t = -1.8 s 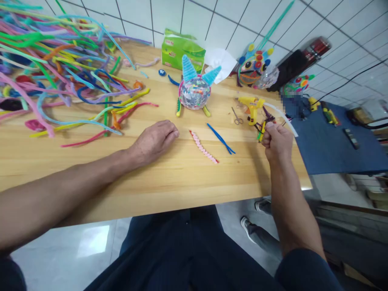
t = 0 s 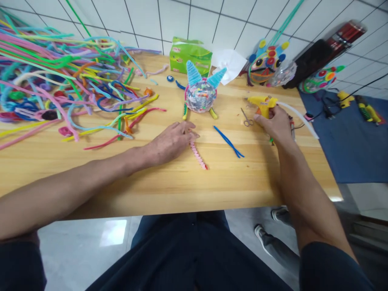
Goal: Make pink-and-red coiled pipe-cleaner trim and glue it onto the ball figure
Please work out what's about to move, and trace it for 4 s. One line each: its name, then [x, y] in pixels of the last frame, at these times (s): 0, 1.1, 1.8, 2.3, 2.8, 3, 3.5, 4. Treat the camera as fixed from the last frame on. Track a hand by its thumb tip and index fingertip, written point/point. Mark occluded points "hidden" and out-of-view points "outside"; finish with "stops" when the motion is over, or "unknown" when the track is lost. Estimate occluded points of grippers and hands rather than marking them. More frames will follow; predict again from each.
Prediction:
yellow hot glue gun: hidden [222, 133] [227, 136] [225, 137] [225, 139] [222, 141] [224, 141] [225, 140]
left hand: [189, 140]/[196, 140] [183, 135]/[186, 137] [194, 145]/[193, 142] [191, 141]/[188, 143] [187, 139]/[186, 143] [188, 141]/[188, 145] [186, 143]/[189, 147] [187, 143]/[192, 146]

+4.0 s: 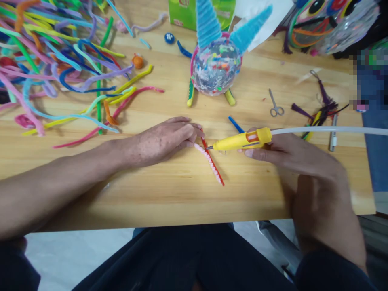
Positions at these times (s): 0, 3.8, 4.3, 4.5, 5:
yellow hot glue gun: [245, 140] hidden [241, 128] stops

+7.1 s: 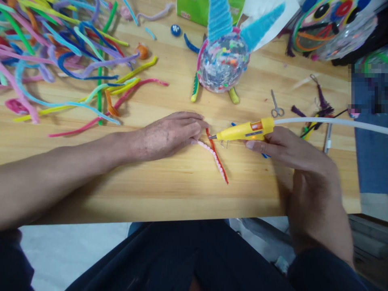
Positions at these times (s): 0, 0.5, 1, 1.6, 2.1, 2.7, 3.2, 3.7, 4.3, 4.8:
yellow hot glue gun: [247, 130] [250, 128] [249, 131] [250, 132] [251, 133] [251, 135] [252, 137] [256, 129] [246, 133] hidden
pink-and-red coiled pipe-cleaner trim: [216, 158] [217, 159] [216, 158] [216, 158] [217, 158] [217, 159] [218, 159] [217, 158] [205, 164] [217, 153]
right hand: [243, 144]/[256, 148] [243, 142]/[253, 146] [244, 145]/[262, 151] [243, 145]/[265, 149] [245, 147]/[264, 151] [246, 148]/[263, 154] [247, 150]/[252, 151] [247, 143]/[245, 142] [242, 145]/[249, 149] unknown

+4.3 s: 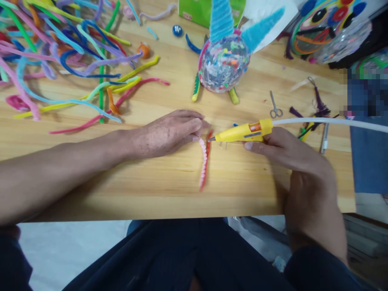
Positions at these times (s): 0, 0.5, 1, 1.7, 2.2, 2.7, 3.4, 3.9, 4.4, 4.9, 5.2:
yellow hot glue gun: [246, 132] hidden hidden [317, 86] stops
pink-and-red coiled pipe-cleaner trim: [205, 162] [217, 152] [216, 151] [210, 126] [209, 127] [210, 125] [206, 124] [207, 125] [214, 140] [209, 142] [208, 140]
left hand: [200, 137]/[203, 139] [197, 137]/[201, 139] [198, 135]/[195, 139] [200, 121]/[196, 122] [204, 119]/[196, 120] [207, 124]/[199, 114] [217, 133]/[202, 136] [217, 133]/[203, 134] [212, 131]/[199, 134] [213, 132]/[200, 139] [215, 133]/[200, 141]

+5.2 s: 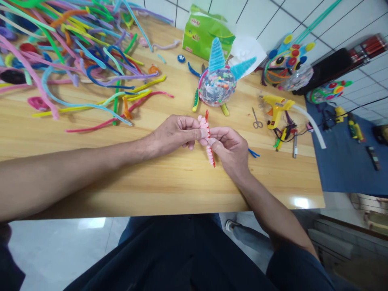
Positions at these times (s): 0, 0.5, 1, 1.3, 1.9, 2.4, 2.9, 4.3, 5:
pink-and-red coiled pipe-cleaner trim: [207, 141] [209, 146] [206, 155] [201, 152] [202, 156] stops
left hand: [213, 135]/[201, 143] [213, 137]/[203, 143] [211, 147]/[204, 149] [213, 144]/[204, 140] [216, 145]/[209, 140] [213, 143]/[208, 141] [214, 141]/[210, 141] [208, 152]/[201, 153] [210, 151]/[203, 151]
right hand: [206, 139]/[206, 133] [210, 136]/[210, 133] [215, 133]/[214, 126] [214, 132]/[215, 128] [213, 135]/[213, 131] [211, 137]/[211, 132] [212, 136]/[213, 133] [212, 135]/[215, 131] [212, 135]/[215, 131]

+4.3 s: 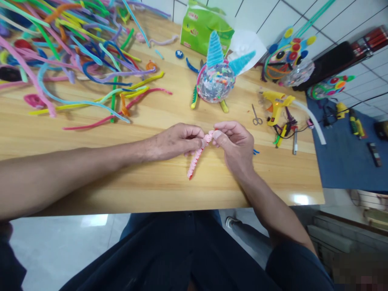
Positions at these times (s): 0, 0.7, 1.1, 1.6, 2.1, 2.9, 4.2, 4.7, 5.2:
pink-and-red coiled pipe-cleaner trim: [198, 153] [199, 153] [197, 154] [189, 147] [203, 133] [200, 135] [196, 136] [193, 136] [191, 135]
left hand: [207, 148]/[200, 150] [209, 147]/[202, 147] [209, 148]/[201, 148] [202, 142]/[198, 141] [193, 131]/[194, 131] [194, 134]/[192, 136] [187, 133]/[188, 137] [181, 136]/[178, 139] [188, 135]/[186, 134]
right hand: [210, 132]/[214, 128] [211, 131]/[214, 128] [210, 133]/[214, 129] [211, 137]/[212, 132] [212, 133]/[211, 136] [206, 135]/[203, 139] stops

